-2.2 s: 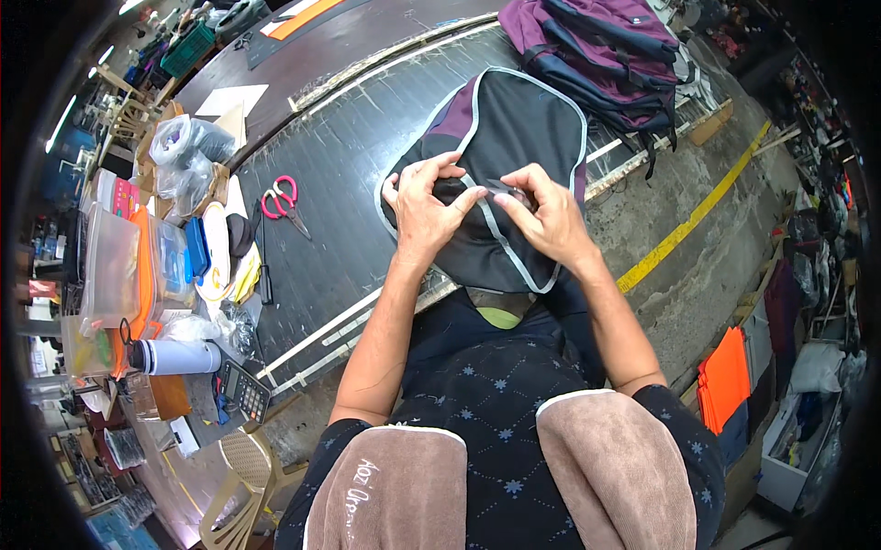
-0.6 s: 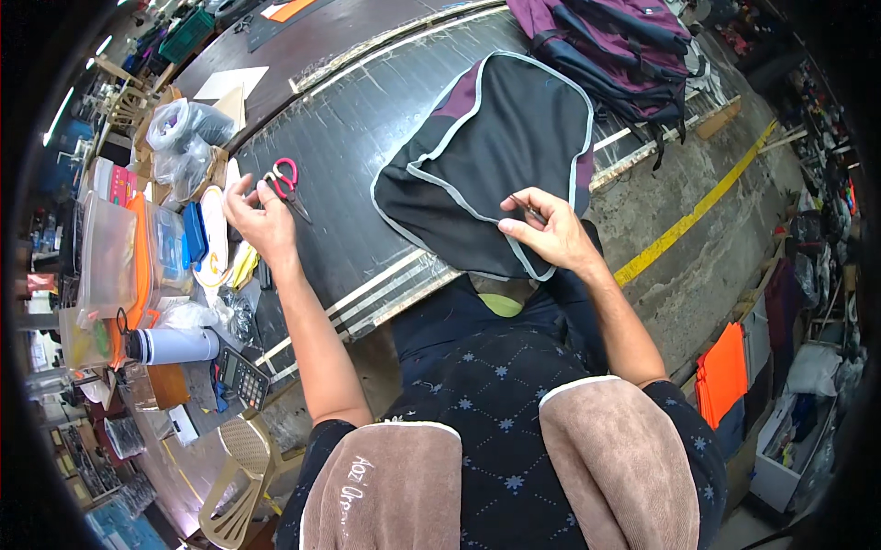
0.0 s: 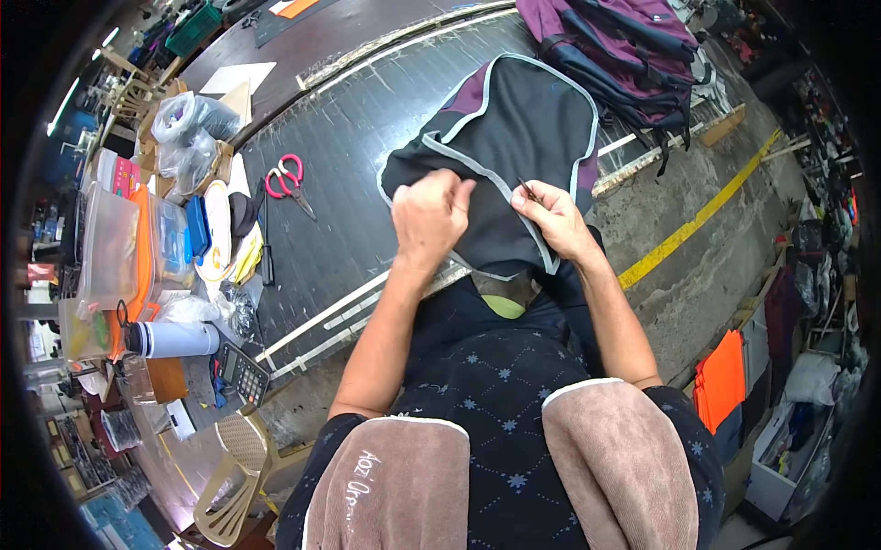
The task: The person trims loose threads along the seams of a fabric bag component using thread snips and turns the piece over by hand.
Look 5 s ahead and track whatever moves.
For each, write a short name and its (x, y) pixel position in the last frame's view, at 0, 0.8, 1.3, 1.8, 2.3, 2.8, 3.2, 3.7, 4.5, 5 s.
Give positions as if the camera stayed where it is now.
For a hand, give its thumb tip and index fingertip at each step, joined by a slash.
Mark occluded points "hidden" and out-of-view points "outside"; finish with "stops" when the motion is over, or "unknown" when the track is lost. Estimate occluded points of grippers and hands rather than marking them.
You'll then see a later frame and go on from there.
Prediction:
black and purple fabric bag with grey trim: (496, 154) (457, 58) (440, 119) (429, 159) (438, 151) (420, 145) (407, 148) stops
small dark thread snips: (529, 191) (518, 172) (508, 155) (563, 100) (529, 132) (482, 178) (433, 229) hidden hidden hidden
left hand: (461, 181)/(444, 187) (454, 161)/(451, 160) (440, 201)/(439, 213) (355, 270)/(352, 286) (446, 205)/(450, 195) (457, 182)/(453, 184) (397, 240)/(393, 233) (476, 317)/(491, 302) (519, 192)/(494, 170) (512, 198)/(511, 192)
right hand: (514, 199)/(512, 208) (562, 88)/(538, 80) (484, 164)/(487, 151) (545, 94)/(553, 97) (557, 141)/(548, 141) (561, 185)/(548, 193) (429, 238)/(423, 222) (452, 276)/(448, 268) (651, 202)/(654, 211) (591, 192)/(596, 198)

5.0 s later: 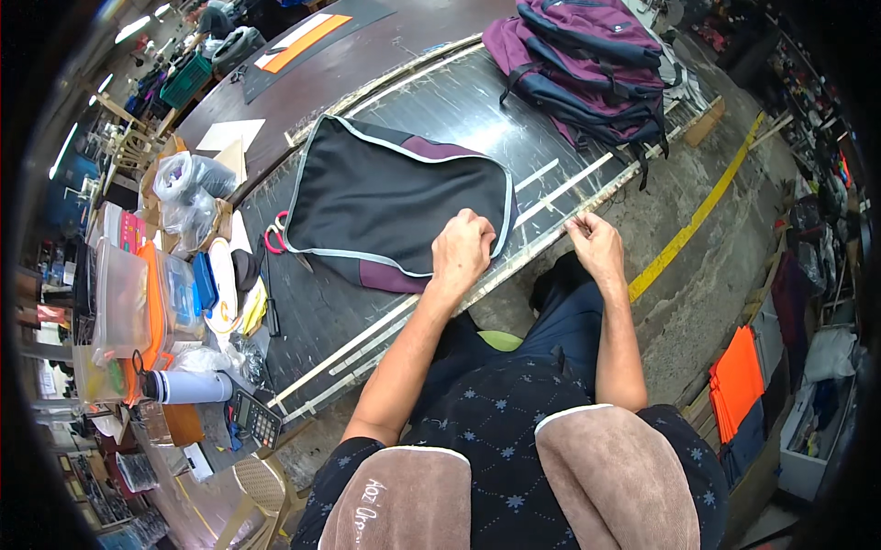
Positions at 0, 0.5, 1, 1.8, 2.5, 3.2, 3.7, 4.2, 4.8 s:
black and purple fabric bag with grey trim: (392, 199) (395, 199) (428, 153) (373, 181) (368, 177) (401, 177) (397, 199) (380, 198) (380, 198)
small dark thread snips: hidden hidden hidden hidden (502, 101) (574, 200) (526, 223) (511, 243) (473, 175)
left hand: (493, 239)/(492, 233) (436, 283)/(435, 263) (386, 111)/(389, 114) (325, 231)/(338, 212) (281, 243)/(285, 221) (484, 247)/(476, 204) (411, 232)/(399, 239) (432, 197)/(420, 203) (317, 285)/(314, 288)
right hand: (571, 221)/(577, 225) (528, 209)/(536, 221) (582, 214)/(582, 234) (463, 229)/(490, 230) (449, 106)/(452, 105) (544, 200)/(541, 208) (500, 226)/(514, 237) (491, 245)/(501, 251) (462, 180)/(465, 169)

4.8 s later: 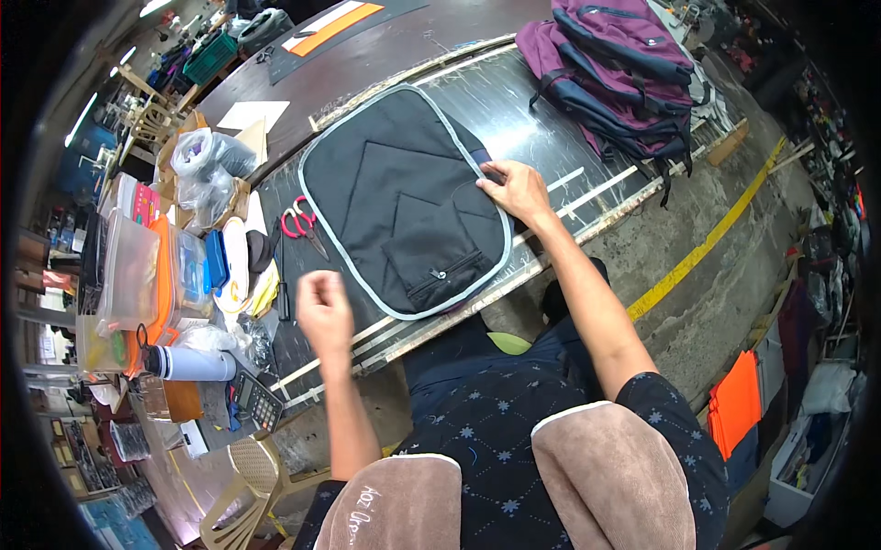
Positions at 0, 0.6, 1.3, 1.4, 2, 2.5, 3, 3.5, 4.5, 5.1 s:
black and purple fabric bag with grey trim: (406, 201) (406, 201) (417, 185) (417, 185) (422, 187) (453, 203) (452, 205) (453, 205) (438, 218) (434, 220)
small dark thread snips: (496, 175) (506, 206) (520, 254) (493, 250) (604, 242) (526, 282) (577, 306) (482, 124) (552, 222) (547, 226)
left hand: (330, 273)/(327, 276) (378, 260)/(352, 237) (397, 264)/(377, 247) (399, 267)/(380, 249) (429, 279)/(421, 265) (453, 279)/(454, 280) (339, 236)/(342, 212) (529, 318)/(537, 296) (506, 236)/(500, 221) (507, 231)/(502, 230)
right hand: (484, 179)/(488, 168) (734, 249)/(739, 249) (503, 254)/(504, 242) (481, 252)/(481, 241) (581, 230)/(586, 242) (517, 282)/(523, 275) (553, 304)/(565, 289) (483, 124)/(489, 128) (521, 221)/(519, 220) (520, 221)/(519, 225)

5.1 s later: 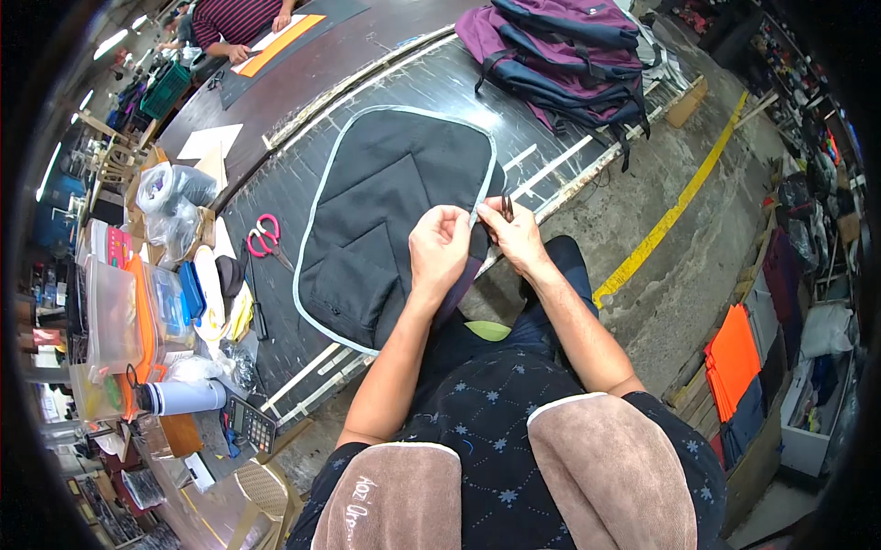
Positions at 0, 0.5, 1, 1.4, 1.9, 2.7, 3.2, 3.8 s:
black and purple fabric bag with grey trim: (394, 217) (393, 217) (395, 219) (401, 225) (401, 225) (375, 137) (399, 179) (401, 172)
small dark thread snips: (507, 208) (495, 223) (484, 218) (527, 210) (553, 231) (573, 223) (546, 223) (544, 232)
left hand: (466, 217)/(461, 217) (463, 219)/(465, 219) (465, 221)/(467, 222) (322, 229)/(334, 233) (307, 354)/(298, 311) (277, 238)/(284, 216) (369, 281)/(353, 255) (436, 269)/(440, 243)
right hand: (478, 206)/(478, 210) (486, 230)/(489, 209) (484, 225)/(488, 215) (514, 216)/(526, 197) (532, 223)/(541, 226) (555, 213)/(557, 214) (529, 214)/(536, 225) (526, 225)/(534, 231)

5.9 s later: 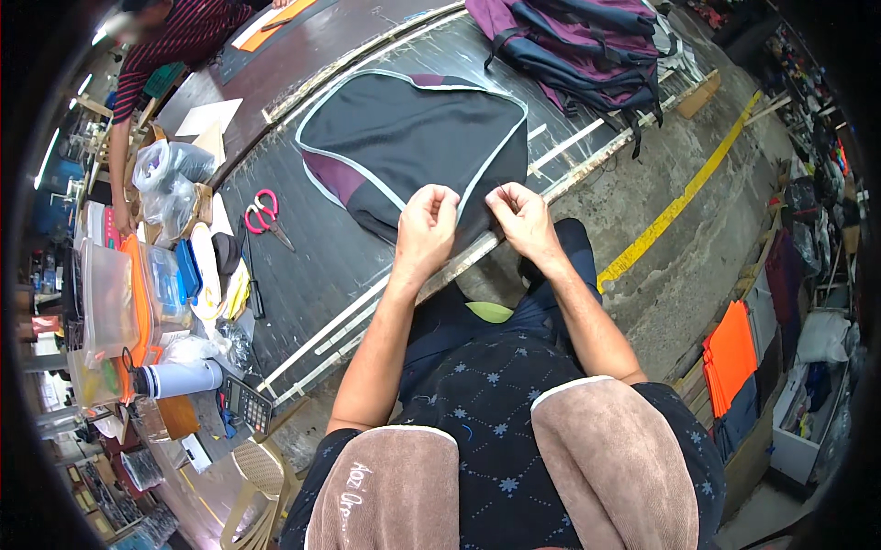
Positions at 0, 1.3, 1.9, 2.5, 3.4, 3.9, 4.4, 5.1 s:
small dark thread snips: (507, 199) (479, 222) (492, 210) (505, 185) (514, 191) (513, 177) (503, 207) (482, 202)
left hand: (455, 197)/(455, 203) (451, 206)/(451, 209) (352, 207)/(365, 209) (417, 212)/(425, 198) (484, 215)/(469, 201) (478, 208)/(472, 206) stops
right hand: (487, 197)/(491, 200) (474, 228)/(481, 212) (481, 224)/(486, 193) (484, 187)/(486, 188) (500, 195)/(496, 187) (494, 187)/(493, 194) (504, 215)/(504, 198) (489, 205)/(491, 197)

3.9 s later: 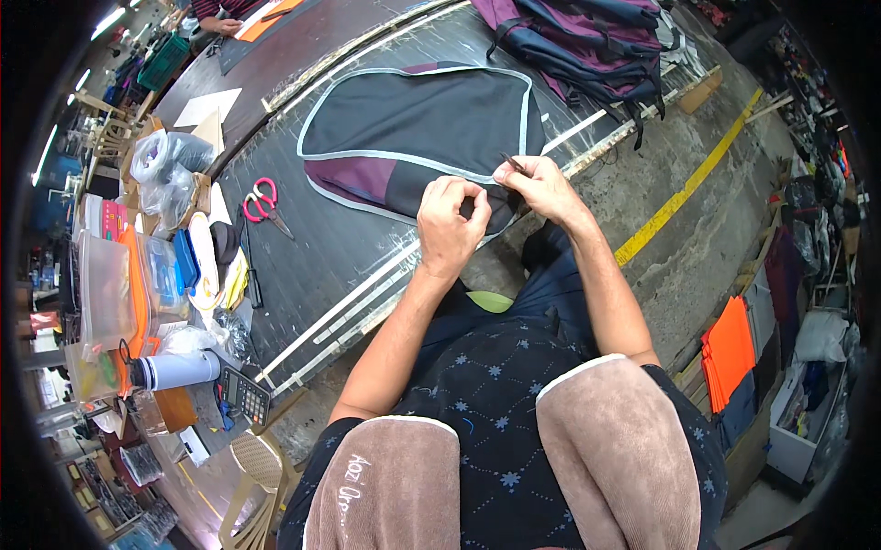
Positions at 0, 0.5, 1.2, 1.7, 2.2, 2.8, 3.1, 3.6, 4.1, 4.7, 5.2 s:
small dark thread snips: (516, 165) (506, 193) (485, 188) (482, 189) (477, 193) (476, 190) (477, 189) (465, 155) (469, 185) (464, 181) (442, 203)
left hand: (481, 194)/(475, 193) (475, 194)/(471, 190) (475, 196)/(471, 189) (474, 196)/(471, 191) (472, 202)/(469, 197) (473, 203)/(470, 200) (471, 203)/(467, 202) (439, 195)/(435, 192) (435, 196)/(435, 199) (434, 208)/(437, 208) (432, 205)/(434, 208)
right hand: (497, 175)/(495, 182) (507, 201)/(508, 185) (492, 191)/(494, 184) (489, 192)/(491, 184) (489, 200)/(490, 187) (489, 202)/(485, 186) (487, 198)/(485, 179) (457, 171)/(456, 179) (448, 192)/(448, 198) (450, 192)/(459, 188) (454, 208)/(450, 197)

